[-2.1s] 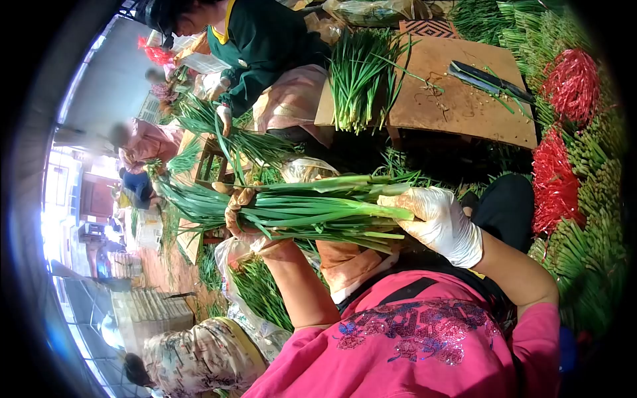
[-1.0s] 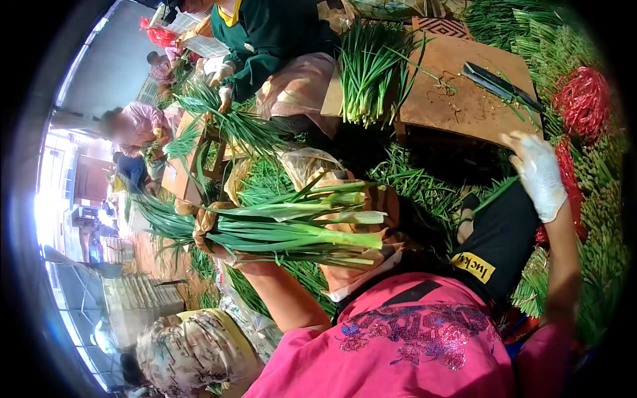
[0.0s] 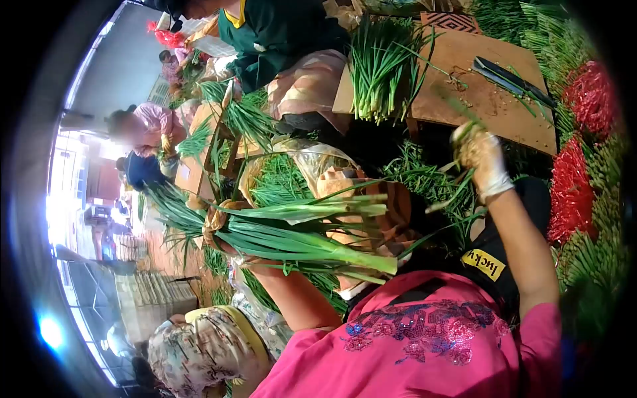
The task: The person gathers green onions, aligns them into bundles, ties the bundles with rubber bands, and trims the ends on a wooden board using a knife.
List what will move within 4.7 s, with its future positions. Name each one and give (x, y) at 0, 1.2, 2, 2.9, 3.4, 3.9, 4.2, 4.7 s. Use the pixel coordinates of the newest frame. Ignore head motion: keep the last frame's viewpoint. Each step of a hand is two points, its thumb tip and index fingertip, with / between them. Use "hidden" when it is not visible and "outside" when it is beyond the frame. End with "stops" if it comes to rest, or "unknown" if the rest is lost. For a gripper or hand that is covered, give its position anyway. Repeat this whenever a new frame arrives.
bunch of green onions: (274, 231) (271, 215) (292, 210) (264, 223) (294, 215) (317, 203) (262, 197) (283, 197)
left hand: (207, 228)/(209, 225) (237, 221)/(222, 175) (249, 207)/(242, 177) (206, 220)/(196, 195) (231, 214)/(230, 198) (252, 197)/(257, 187) (243, 211)/(228, 209) (234, 196)/(244, 181)
right hand: (473, 125)/(462, 133) (376, 252)/(361, 248) (407, 183)/(387, 209) (482, 178)/(473, 165) (386, 201)/(384, 192) (436, 192)/(437, 188) (521, 149)/(521, 144) (387, 144)/(389, 136)

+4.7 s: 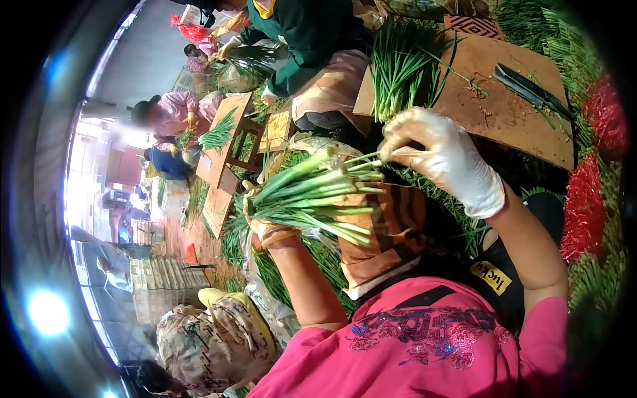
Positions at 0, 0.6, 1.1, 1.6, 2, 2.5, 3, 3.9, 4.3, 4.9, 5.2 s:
bunch of green onions: (299, 196) (302, 189) (336, 192) (342, 197) (328, 187) (320, 198) (316, 199) (308, 193) (327, 188) (339, 199) (358, 172)
left hand: (251, 192)/(262, 178) (256, 190)/(260, 180) (312, 179)/(316, 175) (311, 183)/(316, 181) (337, 174)/(339, 171) (286, 189)/(281, 180) (277, 192)/(282, 188) (315, 187)/(322, 179) (331, 185)/(335, 167) (303, 185)/(323, 154) (326, 141)/(340, 119)
right hand: (396, 155)/(399, 148) (434, 122)/(432, 121) (379, 196)/(375, 185) (547, 67)/(536, 69) (381, 199)/(385, 188) (555, 128)/(544, 126) (423, 170)/(427, 140) (361, 200)/(363, 193) (455, 52)/(445, 49) (408, 181)/(401, 179) (420, 226)/(410, 196)

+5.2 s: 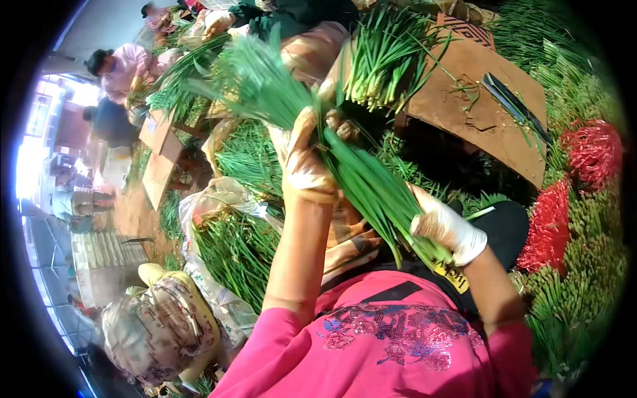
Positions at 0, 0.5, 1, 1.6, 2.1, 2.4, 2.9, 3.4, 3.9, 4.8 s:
bunch of green onions: (338, 154) (468, 137) (461, 140) (464, 139) (465, 136) (467, 136) (462, 143) (467, 128) (465, 128) (478, 139)
left hand: (308, 110)/(326, 88) (417, 146)/(407, 128) (443, 210)/(446, 210) (449, 219)/(450, 205) (445, 210)/(446, 201) (449, 205)/(452, 208) (457, 211)/(456, 212) (456, 198)/(450, 208) (452, 193)/(450, 198) (457, 215)/(458, 211)
right hand: (405, 225)/(388, 188) (456, 179)/(450, 181) (455, 192)/(447, 192) (481, 203)/(480, 194) (511, 194)/(509, 193) (504, 179)/(505, 172) (447, 112)/(462, 109) (456, 114)/(455, 117) (530, 168)/(534, 154) (450, 207)/(452, 204)

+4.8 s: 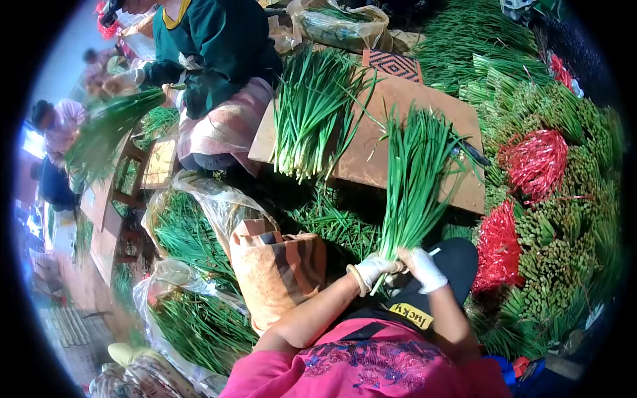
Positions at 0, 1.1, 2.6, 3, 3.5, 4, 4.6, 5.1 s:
bunch of green onions: (413, 189) (315, 81) (296, 26) (439, 23) (403, 143) (420, 156) (431, 165) (478, 93)
black-handled knife: (470, 150) (461, 127) (466, 176) (455, 162) (470, 166) (468, 175) stops
left hand: (403, 267)/(402, 261) (324, 228)/(316, 213) (321, 210)/(298, 165) (440, 136)/(437, 118) (402, 215)/(390, 208) (410, 212)/(414, 216) (417, 240)/(423, 231) (463, 165)/(449, 114)
right hand: (394, 262)/(395, 257) (488, 144)/(489, 144) (471, 200)/(473, 196) (466, 198)/(470, 193) (470, 197)/(480, 181) (415, 201)/(410, 207) (442, 174)/(420, 173) (490, 88)/(480, 78)

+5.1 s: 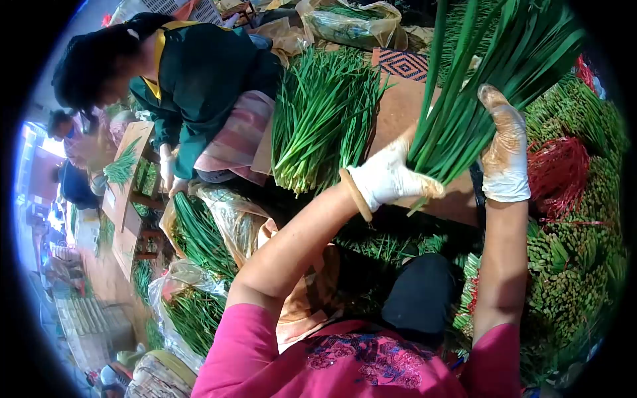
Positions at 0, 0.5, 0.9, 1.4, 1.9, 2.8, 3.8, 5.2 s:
bunch of green onions: (473, 104) (424, 79) (340, 118) hidden hidden hidden hidden hidden
pile of green onions: (322, 119) (322, 119) (322, 119) (327, 125) (390, 142) (373, 133) stops
left hand: (447, 196)/(440, 129) (434, 100)/(426, 71) (334, 90)/(315, 64) (276, 121)/(266, 116) (387, 169)/(367, 135) (432, 189)/(426, 177) (423, 188)/(423, 177) (409, 179)/(416, 167)
right hand: (488, 97)/(478, 83) (421, 65)/(416, 55) (357, 88)/(358, 85) (389, 111)/(389, 103) (404, 158)/(405, 161) (423, 100)/(420, 100) (461, 196)/(457, 188) (200, 118)/(198, 123)

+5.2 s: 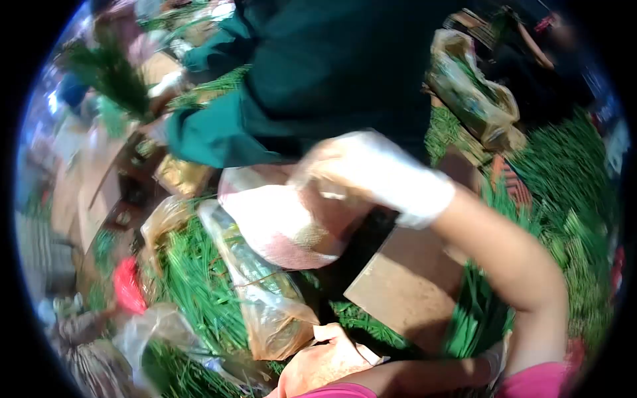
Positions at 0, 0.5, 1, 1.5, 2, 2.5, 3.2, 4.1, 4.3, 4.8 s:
right hand: (322, 191)/(307, 194) (500, 289)/(489, 286) (551, 271)/(548, 273) (532, 296)/(532, 294) (582, 270)/(577, 273) (527, 257)/(529, 253) (528, 259)/(529, 255) (579, 275)/(576, 276) unknown

